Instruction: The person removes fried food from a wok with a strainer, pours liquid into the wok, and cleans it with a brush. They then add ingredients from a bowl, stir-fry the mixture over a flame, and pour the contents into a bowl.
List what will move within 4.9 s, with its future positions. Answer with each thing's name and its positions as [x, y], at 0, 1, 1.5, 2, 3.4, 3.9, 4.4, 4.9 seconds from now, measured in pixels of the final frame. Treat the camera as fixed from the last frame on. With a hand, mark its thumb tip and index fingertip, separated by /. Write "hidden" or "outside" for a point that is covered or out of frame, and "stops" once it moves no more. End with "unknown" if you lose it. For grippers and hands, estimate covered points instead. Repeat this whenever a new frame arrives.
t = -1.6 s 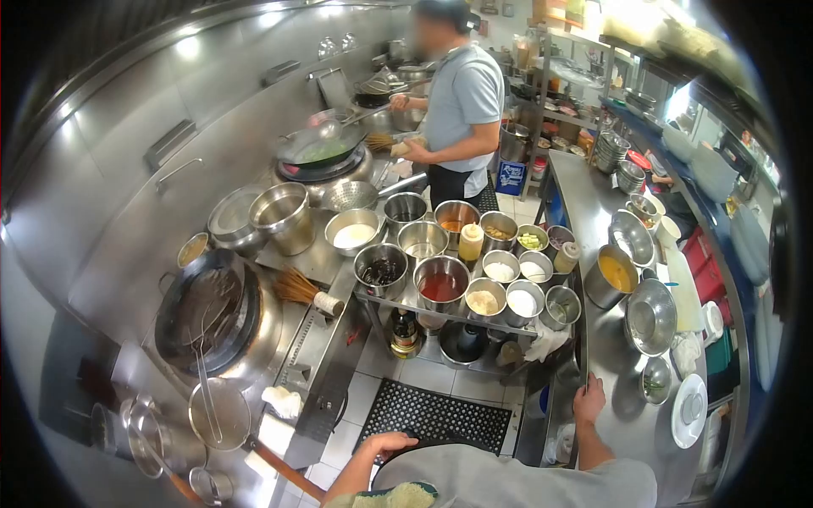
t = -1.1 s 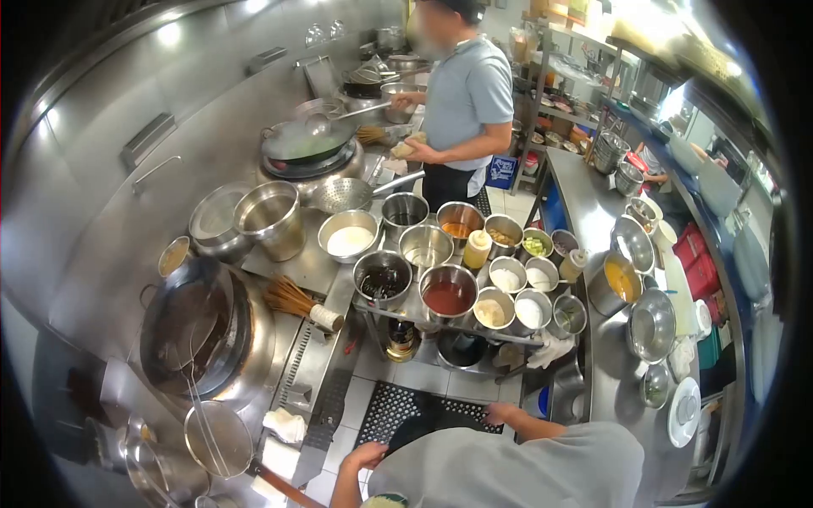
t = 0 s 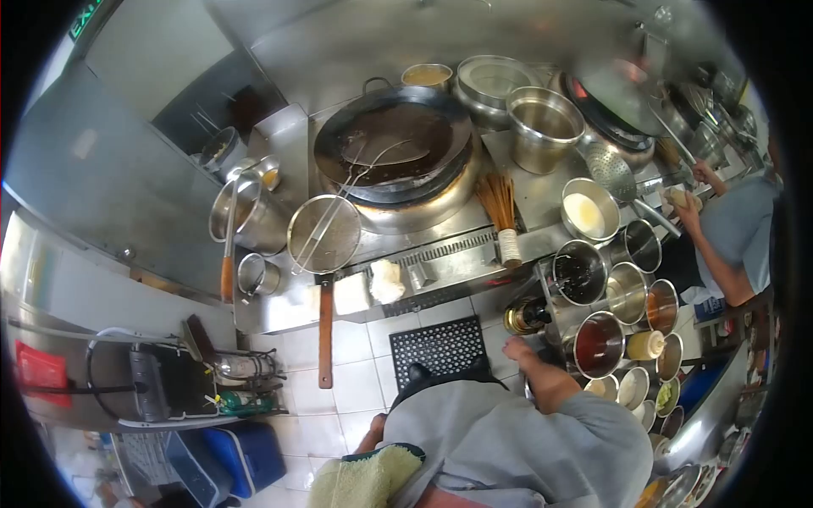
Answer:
mesh skimmer with metal handle: [375, 159] [396, 140] [425, 114] [393, 137] [409, 123] [383, 146] [371, 138] [369, 141]
mesh strainer with wooden handle: [324, 237] [324, 237] [324, 237] [324, 237] [307, 231] [313, 226] [271, 185] [278, 172]
left hand: [396, 412]/[393, 414] [380, 409]/[383, 408] [336, 384]/[339, 384] [380, 418]/[383, 416] [338, 348]/[338, 340] [352, 345]/[348, 340] [313, 331]/[311, 323] [313, 321]/[310, 315]
right hand: [504, 346]/[506, 347] [406, 205]/[407, 206] [503, 176]/[500, 165] [456, 179]/[458, 184] [489, 158]/[489, 160] [478, 164]/[472, 166] [472, 165]/[463, 165] [472, 174]/[464, 174]

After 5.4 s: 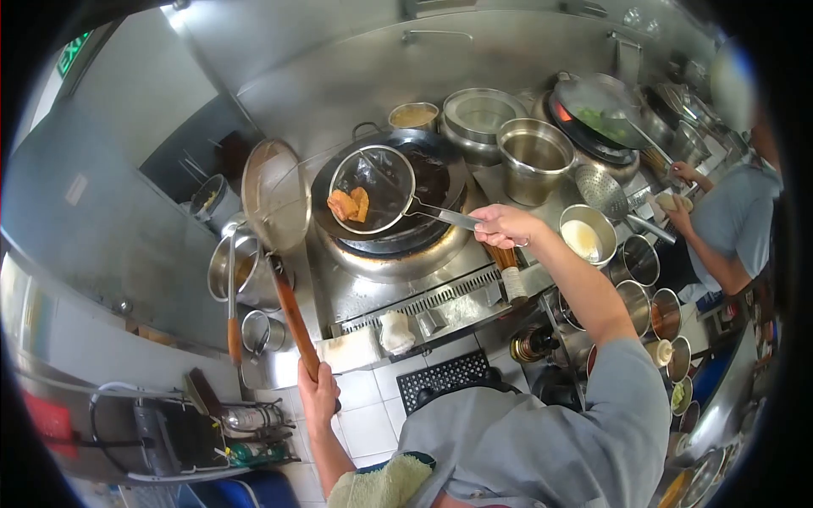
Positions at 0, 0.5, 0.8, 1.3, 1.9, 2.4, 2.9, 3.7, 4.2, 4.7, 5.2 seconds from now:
mesh skimmer with metal handle: [376, 190] [393, 163] [406, 170] [541, 118] [563, 119] [549, 131] [535, 142] stops
mesh strainer with wooden handle: [276, 198] [314, 278] [327, 292] [329, 290] [327, 294] [332, 290] stops
long steel ladle with wooden handle: [231, 292] [231, 292] [231, 292] [231, 292] [231, 292] hidden hidden [231, 296] [337, 226] [476, 193] [463, 200]
white folded cloth: [396, 331] [396, 331] [396, 331] [396, 331] [396, 331] [396, 331] [396, 331] [283, 443] [283, 383] [342, 362] [339, 376]
left hand: [326, 363]/[322, 360] [359, 405]/[356, 399] [353, 408]/[354, 404] [347, 405]/[344, 411] [336, 408]/[324, 412] unknown
right hand: [478, 229]/[468, 230] [489, 224]/[482, 225] [484, 228]/[482, 229] [613, 202]/[604, 186] [628, 205]/[622, 187] unknown

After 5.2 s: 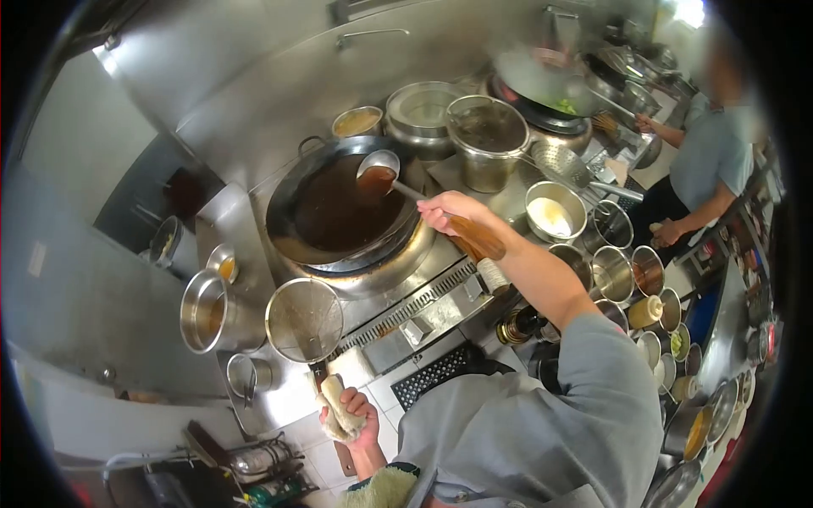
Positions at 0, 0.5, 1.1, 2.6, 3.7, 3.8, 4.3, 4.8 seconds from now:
long steel ladle with wooden handle: [426, 201] [440, 177] [539, 153] [422, 152] [539, 155] [535, 154] [451, 163] [440, 200]
white folded cloth: [339, 409] [340, 405] [346, 396] [360, 377] [383, 343] [379, 345] [367, 379] [346, 404]
left hand: [323, 407]/[334, 384] [324, 401]/[341, 372] [329, 392]/[347, 365] [343, 368]/[367, 349] [389, 339]/[402, 336] [386, 342]/[399, 340] [364, 365]/[375, 365] [324, 397]/[352, 379]
right hand: [419, 203]/[430, 207] [441, 160]/[450, 169] [532, 161]/[541, 167] [432, 139]/[439, 147] [537, 166]/[544, 175] [533, 165]/[542, 175] [453, 171]/[461, 182] [431, 220]/[436, 209]

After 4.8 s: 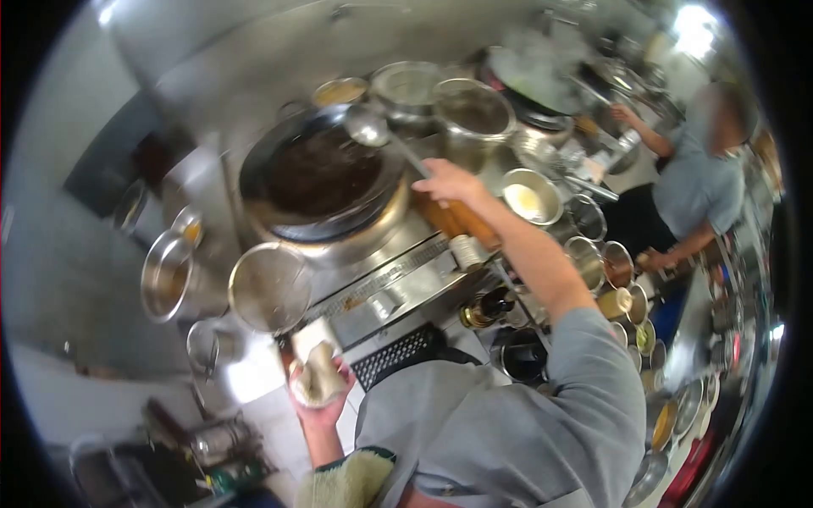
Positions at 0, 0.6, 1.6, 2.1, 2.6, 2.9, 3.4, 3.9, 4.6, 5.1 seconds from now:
long steel ladle with wooden handle: [423, 171] [402, 174] [534, 131] [479, 122] [404, 178] [404, 172] [481, 104] [535, 137] [404, 176] [403, 162]
white folded cloth: [318, 376] [325, 373] [358, 347] [361, 358] [337, 378] [342, 369] [351, 354] [345, 353] [327, 382] [329, 375]
left hand: [294, 367]/[324, 349] [307, 364]/[328, 344] [345, 336]/[363, 327] [346, 348]/[367, 338] [325, 370]/[342, 357] [327, 361]/[343, 349] [339, 346]/[353, 335] [335, 345]/[348, 332] [316, 376]/[332, 361] [316, 368]/[332, 348]
right hand: [415, 188]/[419, 178] [406, 161]/[396, 178] [526, 133]/[532, 141] [479, 122]/[480, 128] [396, 182]/[404, 187] [403, 158]/[399, 172] [484, 89]/[463, 104] [523, 141]/[532, 149] [398, 186]/[407, 189] [409, 145]/[391, 167]

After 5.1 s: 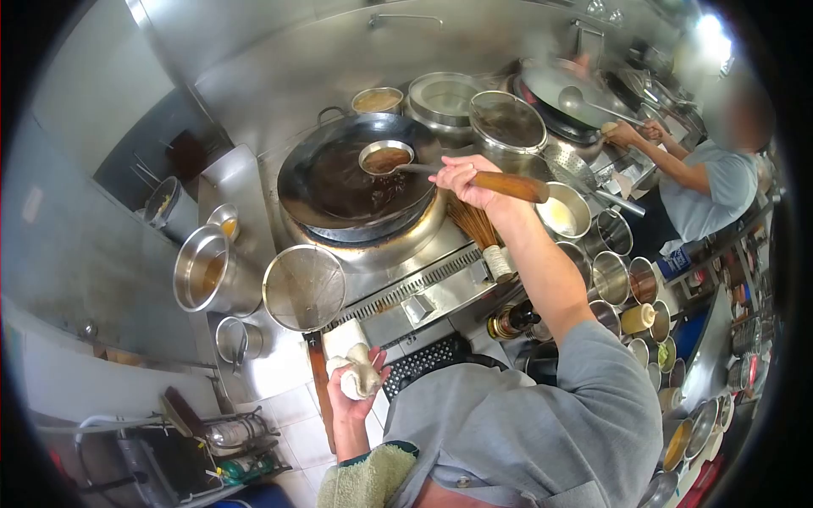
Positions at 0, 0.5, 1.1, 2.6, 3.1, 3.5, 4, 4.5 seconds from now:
long steel ladle with wooden handle: [442, 171] [533, 116] hidden [459, 182] [407, 189] [445, 167] [446, 196] [420, 173]
white folded cloth: [358, 373] [364, 362] [377, 222] [368, 230] stops
left hand: [346, 366]/[364, 348] [348, 350]/[372, 338] [357, 214]/[377, 211] [364, 217]/[368, 217] [366, 216]/[371, 217] [362, 216]/[372, 214] [362, 214]/[374, 214] [364, 215]/[379, 213]
right hand: [448, 155]/[430, 176] [533, 104]/[530, 115] [534, 193]/[536, 179] [486, 210]/[469, 175] [416, 203]/[407, 178] [454, 183]/[448, 159] [468, 217]/[449, 188] [427, 189]/[424, 165]

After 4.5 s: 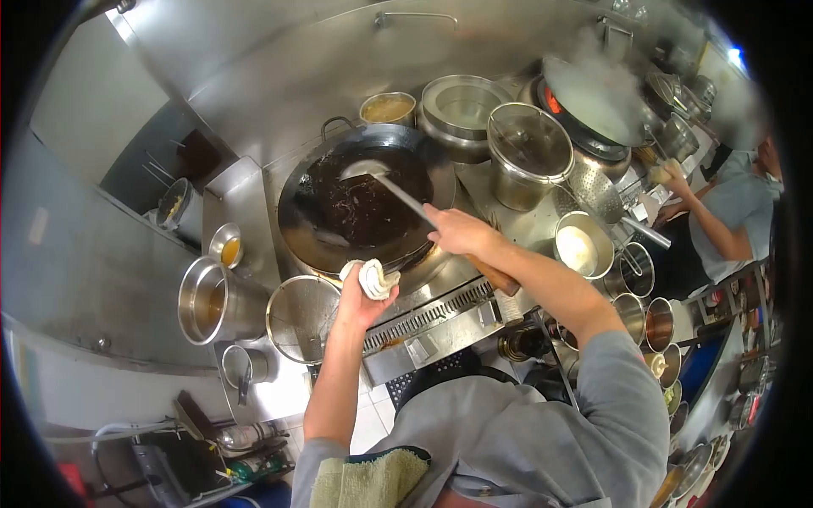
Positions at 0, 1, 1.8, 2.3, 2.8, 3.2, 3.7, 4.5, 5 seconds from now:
long steel ladle with wooden handle: [426, 216] [423, 184] [452, 206] [457, 178] [425, 147] [406, 131] [458, 113] [570, 108] [590, 118]
white folded cloth: [372, 278] [373, 278] [373, 277] [373, 274] [374, 265] [344, 264] [334, 264] [386, 193] [402, 183]
large black wok: [366, 199] [362, 200] [364, 200] [370, 197] [368, 194] [368, 194] [383, 192] [447, 151] [458, 148]
left hand: [363, 264]/[378, 262] [363, 263]/[377, 261] [364, 262]/[377, 260] [362, 254]/[376, 252] [364, 252]/[369, 252] [343, 249]/[347, 248] [332, 247]/[338, 245] [386, 169]/[394, 176] [403, 154]/[416, 167]
right hand: [432, 237]/[430, 205] [439, 264]/[443, 220] [458, 247]/[456, 222] [458, 214]/[450, 192] [416, 164]/[424, 153] [417, 153]/[417, 137] [475, 135]/[460, 126] [577, 127]/[561, 118] [595, 138]/[576, 123]

